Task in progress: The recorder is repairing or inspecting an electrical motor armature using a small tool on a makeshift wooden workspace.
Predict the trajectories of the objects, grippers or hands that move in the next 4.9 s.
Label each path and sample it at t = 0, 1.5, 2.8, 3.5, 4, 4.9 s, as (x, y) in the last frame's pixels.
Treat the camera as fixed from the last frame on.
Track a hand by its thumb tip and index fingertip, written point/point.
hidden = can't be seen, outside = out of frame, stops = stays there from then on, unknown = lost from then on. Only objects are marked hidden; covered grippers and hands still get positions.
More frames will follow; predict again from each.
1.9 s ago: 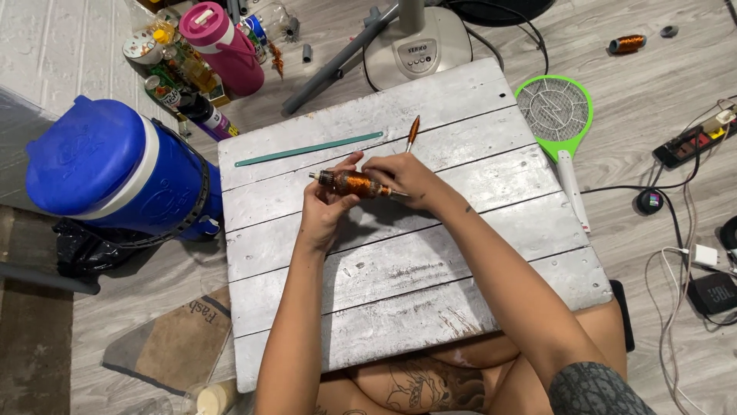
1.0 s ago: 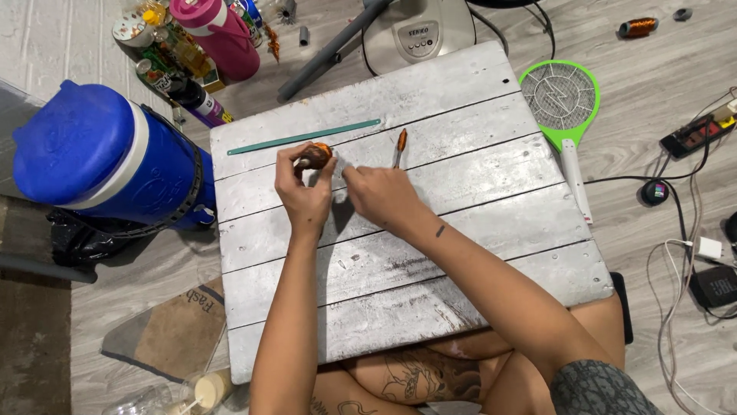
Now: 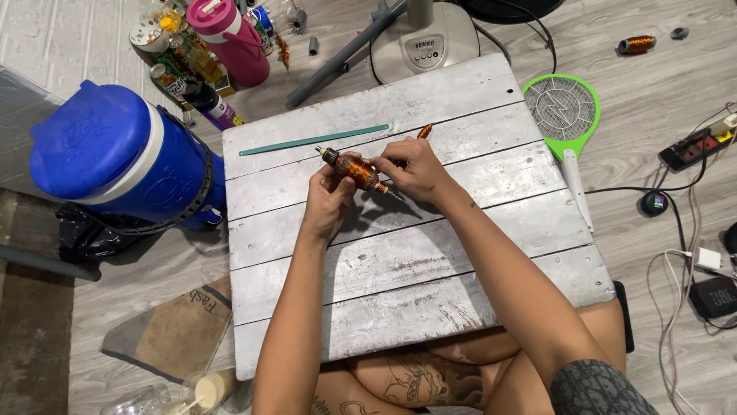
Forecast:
copper-wound motor armature: (356, 172) (297, 152) (259, 163) (252, 163) (227, 172) (300, 162)
thin stick wrapped with copper wire: (423, 135) (401, 148) (402, 155) (390, 156) (442, 152) (465, 161)
left hand: (350, 178)/(357, 160) (281, 157)/(292, 139) (242, 172)/(257, 149) (236, 171)/(250, 151) (206, 184)/(219, 166) (287, 167)/(296, 153)
right hand: (374, 161)/(380, 167) (381, 152)/(390, 140) (389, 153)/(403, 143) (383, 152)/(391, 150) (436, 154)/(447, 147) (392, 180)/(379, 153)

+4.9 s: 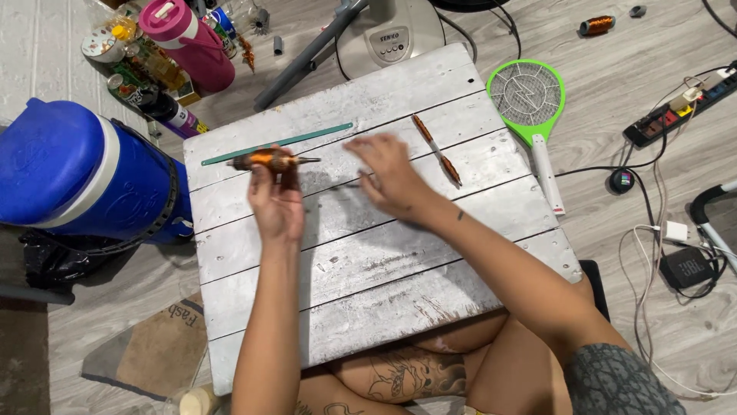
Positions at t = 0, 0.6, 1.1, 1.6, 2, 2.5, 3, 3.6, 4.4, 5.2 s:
copper-wound motor armature: (269, 160) (302, 160) (304, 161) (336, 171) (349, 174) hidden hidden (330, 155) (353, 177) (328, 163)
thin stick wrapped with copper wire: (436, 150) (436, 150) (436, 150) (436, 150) (436, 150) hidden hidden (380, 175) (358, 149) (361, 205)
left hand: (256, 167)/(265, 152) (293, 163)/(302, 150) (297, 164)/(300, 155) (345, 177)/(337, 160) (346, 188)/(348, 166) unknown
right hand: (364, 172)/(348, 146) (340, 181)/(338, 181) (341, 216)/(347, 214) (369, 191)/(377, 189) (381, 148)/(381, 150) unknown

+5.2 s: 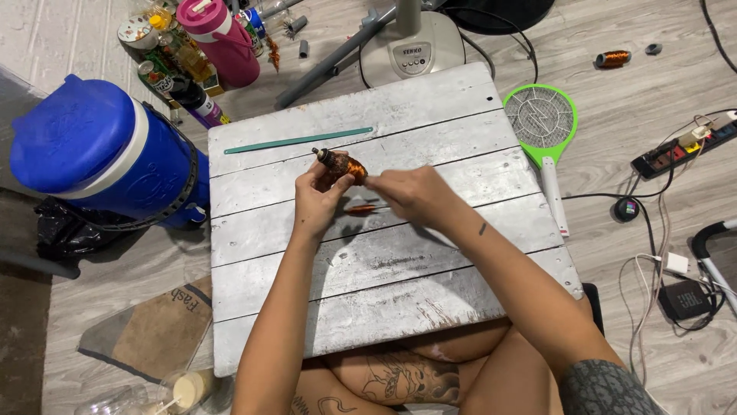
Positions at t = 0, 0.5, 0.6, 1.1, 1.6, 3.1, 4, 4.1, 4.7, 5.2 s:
copper-wound motor armature: (344, 167) (364, 184) (356, 180) (339, 165) (368, 194) (336, 169) (333, 165) (335, 168) (364, 188) (367, 180)
thin stick wrapped with copper wire: (378, 209) (417, 223) (415, 229) (448, 217) (488, 202) (358, 223) (338, 217) (354, 230) (439, 242) (458, 222)
left hand: (354, 176)/(347, 158) (364, 197)/(367, 174) (353, 191)/(360, 169) (346, 171)/(339, 156) (374, 208)/(370, 184) (342, 173)/(335, 159) (329, 166)/(331, 152) (330, 166)/(332, 153) (366, 204)/(370, 176) (370, 187)/(367, 167)
right hand: (374, 193)/(369, 186) (381, 176)/(374, 169) (376, 194)/(371, 185) (358, 211)/(356, 211) (385, 171)/(382, 166) (354, 219)/(357, 228) (352, 233)/(350, 230) (356, 223)/(353, 220) (371, 201)/(369, 200) (396, 181)/(387, 179)

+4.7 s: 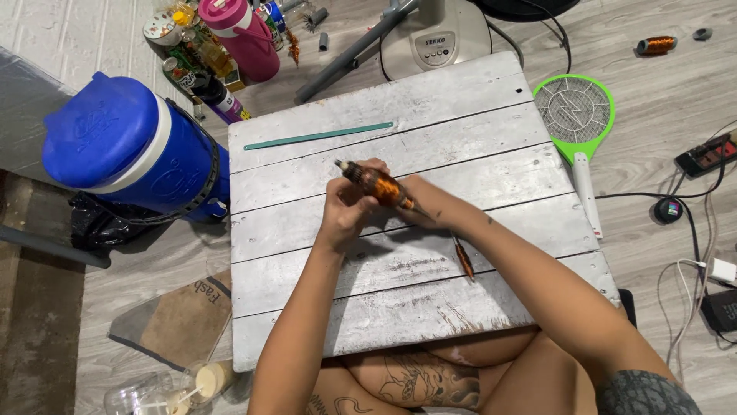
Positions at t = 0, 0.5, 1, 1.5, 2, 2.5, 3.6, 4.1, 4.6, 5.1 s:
copper-wound motor armature: (380, 187) (383, 179) (384, 174) (362, 172) (371, 172) (379, 170) (431, 144) (428, 132) (421, 135) (421, 143)
thin stick wrapped with copper wire: (457, 244) (477, 225) (466, 203) (494, 197) (477, 191) (470, 202) (440, 187) stops
left hand: (382, 204)/(386, 175) (386, 186)/(383, 165) (386, 187)/(388, 161) (374, 179)/(368, 160) (359, 184)/(371, 155) (383, 177)/(373, 157) unknown
right hand: (387, 199)/(385, 198) (413, 180)/(404, 177) (396, 218)/(385, 209) (406, 174)/(399, 169) (402, 189)/(390, 176) (398, 199)/(395, 187) (417, 157)/(428, 135) (416, 144)/(428, 127) (409, 149)/(420, 129) (413, 158)/(427, 135)

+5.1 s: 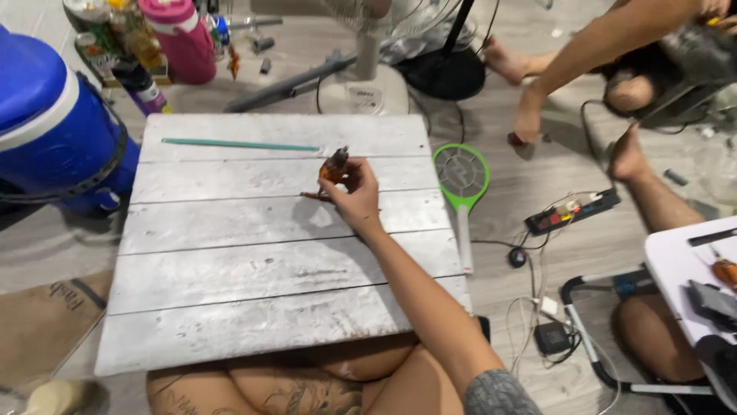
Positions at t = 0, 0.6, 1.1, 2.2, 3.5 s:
copper-wound motor armature: (334, 171) (317, 183) (309, 177) (271, 163) (312, 206)
thin stick wrapped with copper wire: (321, 197) (321, 197) (321, 197) (321, 197) (415, 157)
left hand: outside/(301, 397) (324, 195)/(316, 167) (318, 187)/(316, 178) (280, 165)/(273, 150) (308, 200)/(324, 200)
right hand: (324, 182)/(340, 165) (313, 198)/(326, 175) (316, 191)/(316, 161) (296, 212)/(296, 196) (356, 146)/(356, 143)

